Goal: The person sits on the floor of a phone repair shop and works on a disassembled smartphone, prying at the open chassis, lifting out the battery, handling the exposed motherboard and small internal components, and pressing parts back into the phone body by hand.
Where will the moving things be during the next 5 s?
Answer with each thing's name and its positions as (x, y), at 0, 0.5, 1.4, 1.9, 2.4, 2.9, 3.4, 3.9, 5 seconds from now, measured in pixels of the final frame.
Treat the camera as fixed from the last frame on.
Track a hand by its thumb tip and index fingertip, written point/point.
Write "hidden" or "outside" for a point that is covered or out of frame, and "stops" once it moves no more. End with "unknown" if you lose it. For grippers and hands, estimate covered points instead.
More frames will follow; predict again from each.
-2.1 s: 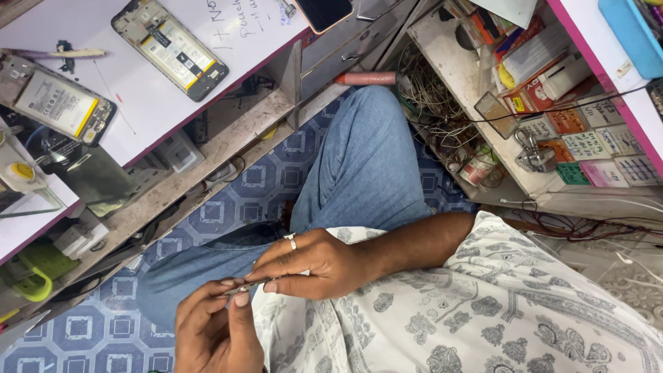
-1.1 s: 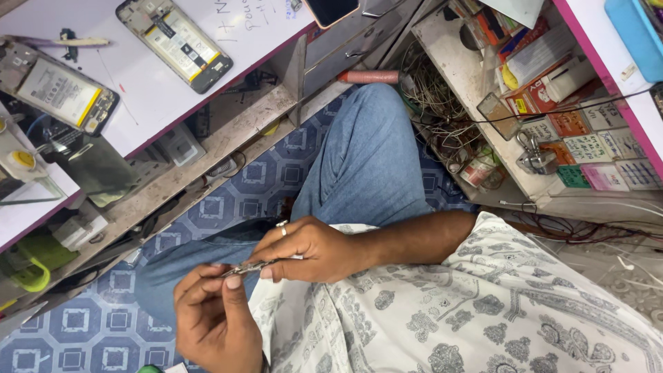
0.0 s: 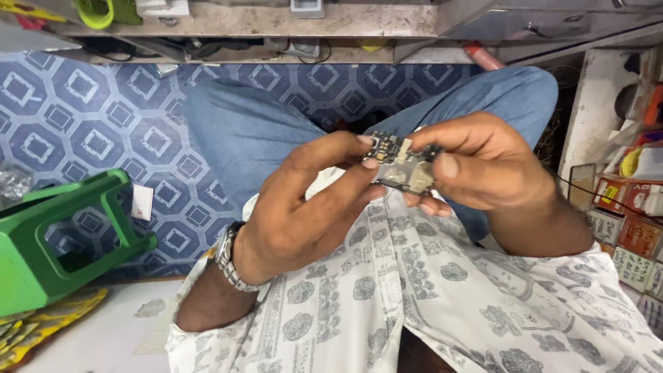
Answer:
smartphone motherboard: (402, 164) (412, 134) (411, 135) (400, 132) (399, 130) (392, 144) (378, 169) (341, 181) (326, 164)
left hand: (386, 191)/(377, 162) (398, 171)/(375, 142) (384, 165)/(393, 138) (380, 172)/(394, 130) (386, 158)/(391, 126) (375, 150)/(407, 133) (358, 163)/(365, 127) (326, 179)/(324, 143) (308, 161)/(306, 133)
right hand: (447, 160)/(406, 152) (441, 162)/(407, 120) (453, 150)/(390, 118) (429, 154)/(385, 116) (429, 150)/(385, 111) (412, 145)/(363, 131) (399, 156)/(363, 167) (365, 152)/(339, 189) (332, 161)/(328, 158)

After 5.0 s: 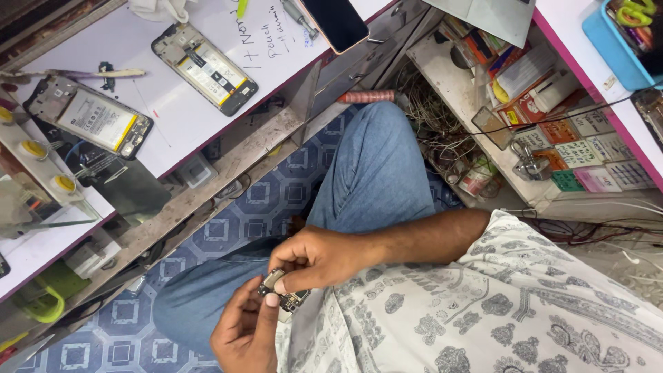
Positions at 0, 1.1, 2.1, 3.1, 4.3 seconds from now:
smartphone motherboard: (283, 290) (284, 288) (293, 284) (332, 294) (311, 294)
small metal shield cover with pink and yellow pads: hidden (278, 277) (276, 275) (312, 275) (298, 271)
left hand: (272, 296)/(257, 277) (272, 301)/(252, 283) (297, 313)/(260, 290) (322, 356)/(267, 322) (285, 353)/(249, 316)
right hand: (281, 291)/(278, 289) (308, 284)/(276, 258) (328, 286)/(295, 249) (383, 281)/(337, 230) (360, 285)/(326, 240)

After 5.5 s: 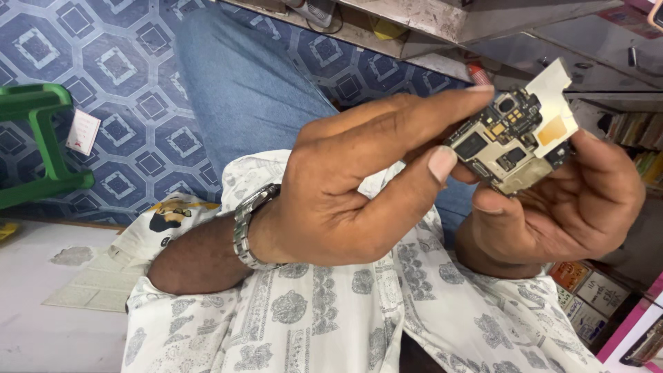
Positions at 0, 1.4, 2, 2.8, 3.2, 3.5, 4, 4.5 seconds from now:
smartphone motherboard: (510, 145) (513, 189) (509, 153) (482, 160) (459, 155) (435, 143) (455, 162) (486, 179)
small metal shield cover with pink and yellow pads: (551, 106) hidden hidden hidden hidden hidden (441, 158) hidden
left hand: (442, 158)/(468, 96) (441, 184)/(471, 144) (439, 157)/(453, 110) (447, 180)/(452, 149) (432, 163)/(427, 159) (401, 146)/(402, 144) (441, 162)/(447, 141) (451, 172)/(466, 161)
right hand: (485, 203)/(590, 142) (483, 212)/(579, 161) (510, 199)/(571, 127) (497, 167)/(502, 156) (481, 160)/(472, 153) (438, 154)/(466, 139) (460, 170)/(454, 161) (472, 184)/(481, 162)

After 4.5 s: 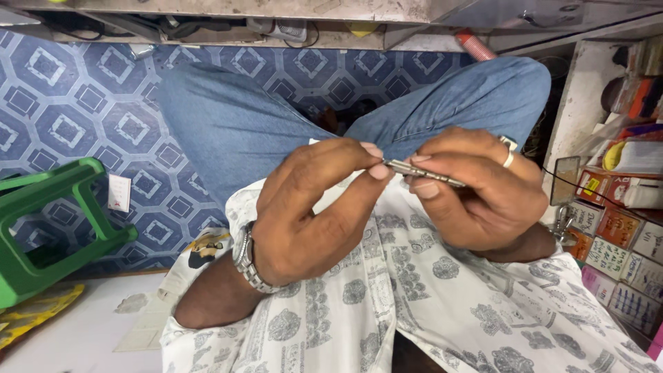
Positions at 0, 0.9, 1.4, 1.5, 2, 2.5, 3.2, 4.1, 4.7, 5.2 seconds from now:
smartphone motherboard: (423, 173) (357, 157) (335, 151) (334, 147) (351, 129) (357, 114) (345, 123) (371, 150) (402, 193) (403, 223)
small metal shield cover with pink and yellow pads: hidden hidden hidden hidden hidden hidden (333, 130) (365, 166) (327, 196) (349, 189)
left hand: (387, 174)/(383, 166) (306, 99)/(303, 84) (292, 108)/(285, 96) (298, 108)/(290, 96) (320, 96)/(310, 83) (334, 114)/(327, 104) (326, 122)/(321, 114) (351, 176)/(355, 163) (327, 210)/(332, 216) (381, 285)/(344, 199)
right hand: (419, 178)/(422, 155) (411, 193)/(419, 167) (400, 186)/(408, 164) (397, 182)/(406, 158) (390, 155)/(388, 139) (379, 129)/(361, 123) (365, 137)/(351, 130) (386, 145)/(374, 136) (426, 183)/(418, 162) (431, 215)/(427, 191)

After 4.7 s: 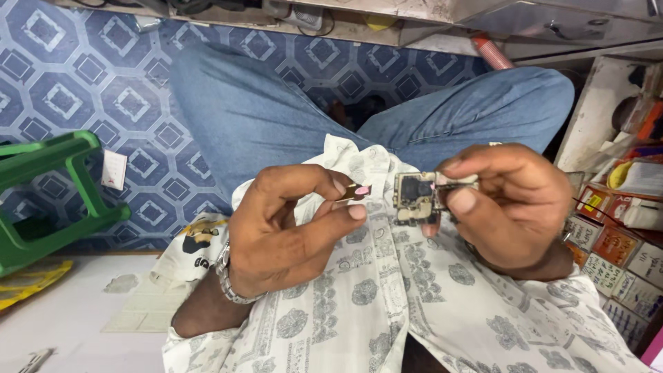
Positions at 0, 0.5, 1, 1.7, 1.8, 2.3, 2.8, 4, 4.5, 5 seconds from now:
smartphone motherboard: (433, 197) (430, 229) (431, 233) (440, 209) (440, 206) (453, 215) (433, 186) (401, 162) (401, 169) (417, 202)
small metal shield cover with pink and yellow pads: (354, 194) (383, 189) (393, 191) (381, 196) (369, 197) (387, 233) (399, 213) (380, 163) (381, 169) (403, 205)
left hand: (351, 209)/(361, 216) (406, 296)/(381, 200) (409, 278)/(395, 204) (356, 204)/(370, 189) (356, 202)/(355, 176) (393, 255)/(381, 248) (396, 235)/(401, 228) (370, 157)/(363, 148) (379, 167)/(376, 143) (392, 212)/(389, 195)
right hand: (460, 189)/(454, 166) (463, 224)/(461, 197) (466, 224)/(464, 193) (469, 209)/(474, 177) (467, 210)/(475, 174) (441, 221)/(468, 229) (447, 190)/(458, 159) (405, 183)/(417, 153) (411, 182)/(412, 152) (419, 200)/(420, 185)

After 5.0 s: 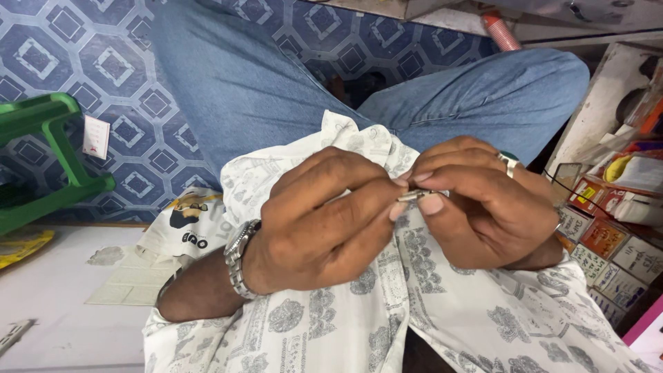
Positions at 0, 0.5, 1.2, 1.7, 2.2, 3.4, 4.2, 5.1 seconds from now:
smartphone motherboard: (425, 195) (415, 208) (409, 174) (412, 173) (409, 181) (416, 211) (407, 157) (446, 246)
small metal shield cover with pink and yellow pads: (409, 197) (406, 209) (394, 168) (399, 164) (400, 174) hidden (388, 154) (421, 209)
left hand: (397, 204)/(397, 187) (397, 212)/(396, 197) (383, 178)/(394, 142) (371, 188)/(385, 154) (389, 189)/(388, 166) (409, 215)/(405, 205) (372, 164)/(379, 140) (406, 231)/(400, 210)
right hand: (426, 191)/(428, 175) (418, 215)/(422, 194) (420, 161)/(404, 147) (419, 164)/(410, 147) (428, 178)/(419, 159) (421, 205)/(423, 194) (406, 163)/(399, 133) (443, 227)/(441, 207)

